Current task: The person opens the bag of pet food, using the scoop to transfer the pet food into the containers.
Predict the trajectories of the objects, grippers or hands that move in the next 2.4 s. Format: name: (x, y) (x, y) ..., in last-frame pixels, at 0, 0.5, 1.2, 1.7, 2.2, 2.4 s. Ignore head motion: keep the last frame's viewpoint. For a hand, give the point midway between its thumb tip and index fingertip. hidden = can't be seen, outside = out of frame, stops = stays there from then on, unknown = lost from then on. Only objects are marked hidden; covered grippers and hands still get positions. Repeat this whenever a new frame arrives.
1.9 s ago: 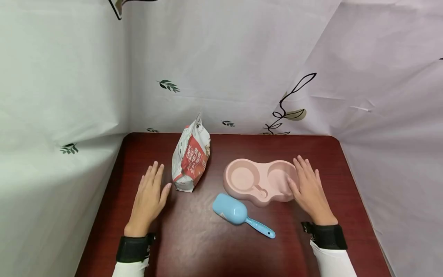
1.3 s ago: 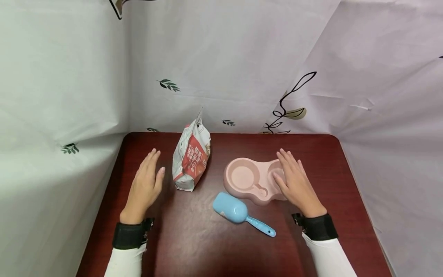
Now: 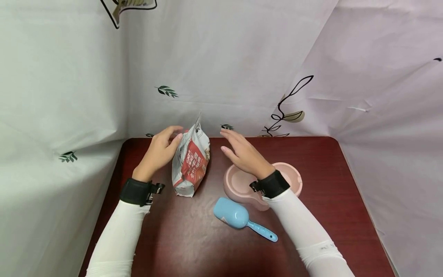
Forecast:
left hand: (182, 131) (190, 120) (198, 120) (193, 121) (197, 121) (199, 121)
right hand: (222, 140) (205, 132) (198, 124) (198, 120) stops

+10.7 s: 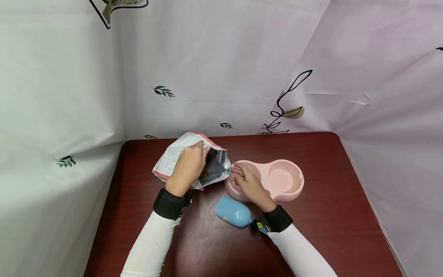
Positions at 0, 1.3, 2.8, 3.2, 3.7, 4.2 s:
right hand: (236, 170) (259, 215) (252, 226) (252, 220) (251, 221) (246, 224)

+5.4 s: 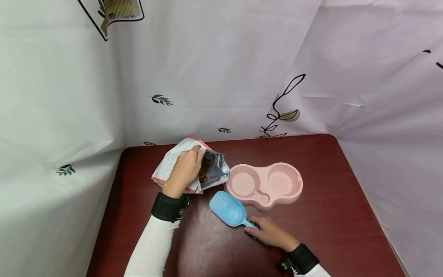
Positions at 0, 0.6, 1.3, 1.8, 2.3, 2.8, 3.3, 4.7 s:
light blue plastic scoop: (235, 215) (237, 212) (246, 190) (239, 181) (226, 174) (223, 172) (220, 172) (212, 176)
left hand: (203, 149) (203, 148) (205, 151) (205, 151) (205, 152) (206, 154) (207, 155) (209, 156)
right hand: (247, 232) (250, 230) (264, 203) (254, 192) (240, 183) (234, 178) (232, 178) (220, 181)

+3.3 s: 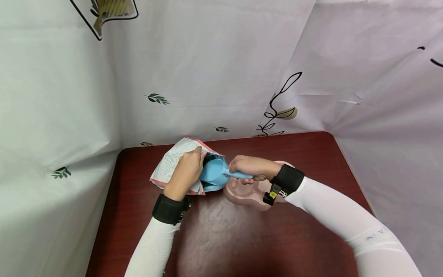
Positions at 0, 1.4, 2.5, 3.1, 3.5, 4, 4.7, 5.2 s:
light blue plastic scoop: (218, 172) (211, 176) (207, 175) (218, 172) (221, 174) (238, 175) (265, 179) (263, 181)
right hand: (231, 178) (218, 181) (217, 183) (231, 180) (237, 183) (255, 184) (283, 188) (282, 190)

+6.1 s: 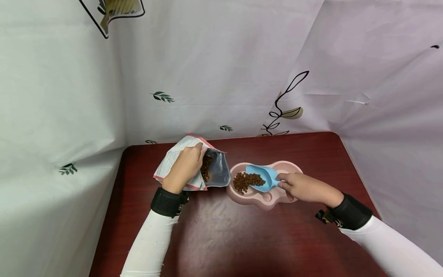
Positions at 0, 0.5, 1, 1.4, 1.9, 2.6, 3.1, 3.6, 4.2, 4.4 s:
light blue plastic scoop: (266, 179) (269, 178) (262, 174) (246, 169) (231, 171) (218, 172) (211, 173) (206, 172) stops
right hand: (280, 189) (285, 188) (279, 182) (262, 177) (246, 177) (228, 177) (220, 177) (213, 177) stops

